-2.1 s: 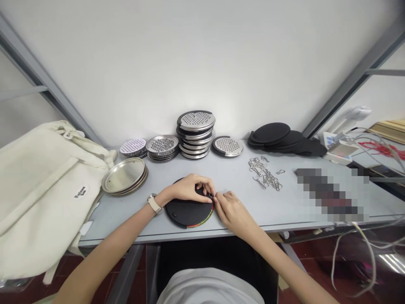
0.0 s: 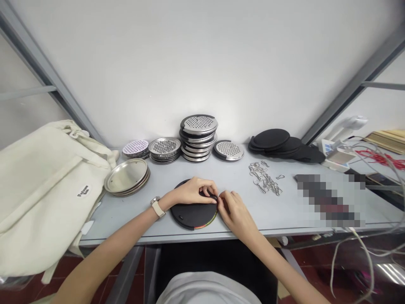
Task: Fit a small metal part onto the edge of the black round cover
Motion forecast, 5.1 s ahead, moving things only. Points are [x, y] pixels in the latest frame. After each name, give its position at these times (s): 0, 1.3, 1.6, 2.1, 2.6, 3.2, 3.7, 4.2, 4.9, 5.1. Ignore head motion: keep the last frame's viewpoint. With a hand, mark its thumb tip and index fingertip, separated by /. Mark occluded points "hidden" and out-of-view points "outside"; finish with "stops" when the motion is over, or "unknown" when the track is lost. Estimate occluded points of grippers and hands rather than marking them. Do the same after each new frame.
left hand: [215, 202]/[218, 196] [214, 196]/[217, 196] [214, 195]/[217, 196] [212, 193]/[214, 194] [214, 200]/[215, 197] [215, 202]/[221, 193] [216, 204]/[224, 183] [216, 204]/[224, 179] [176, 194]/[191, 184] [161, 216]/[176, 196]
right hand: [221, 200]/[221, 207] [219, 201]/[218, 204] [219, 201]/[217, 200] [220, 201]/[216, 198] [220, 203]/[219, 203] [221, 201]/[220, 205] [220, 202]/[217, 199] [220, 203]/[216, 196] [220, 206]/[209, 194] [216, 220]/[209, 194]

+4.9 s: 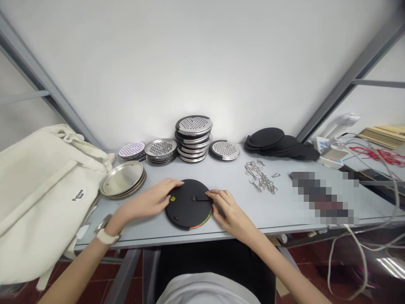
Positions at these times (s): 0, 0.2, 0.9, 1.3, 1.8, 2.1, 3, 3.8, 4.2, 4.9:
left hand: [171, 196]/[186, 185] [158, 218]/[172, 198] [181, 227]/[182, 201] [212, 218]/[218, 184] [212, 199]/[214, 194] [212, 199]/[214, 195] [212, 199]/[215, 195] [212, 200]/[214, 195] [212, 201]/[214, 196] [212, 200]/[212, 193]
right hand: [216, 207]/[205, 195] [213, 220]/[204, 195] [214, 222]/[210, 193] [212, 221]/[208, 192] [218, 202]/[207, 193] [219, 202]/[213, 199] [218, 204]/[213, 204] [218, 204]/[213, 202] stops

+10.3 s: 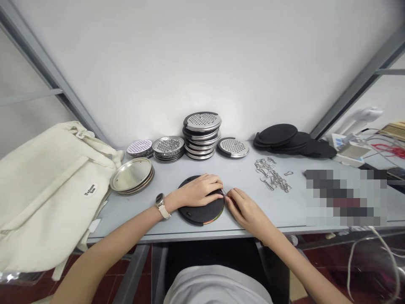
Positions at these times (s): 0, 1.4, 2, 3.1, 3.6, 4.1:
left hand: [221, 197]/[225, 192] [223, 197]/[224, 192] [222, 197]/[231, 184] [223, 199]/[230, 187] [223, 201]/[229, 190] [223, 202]/[228, 192]

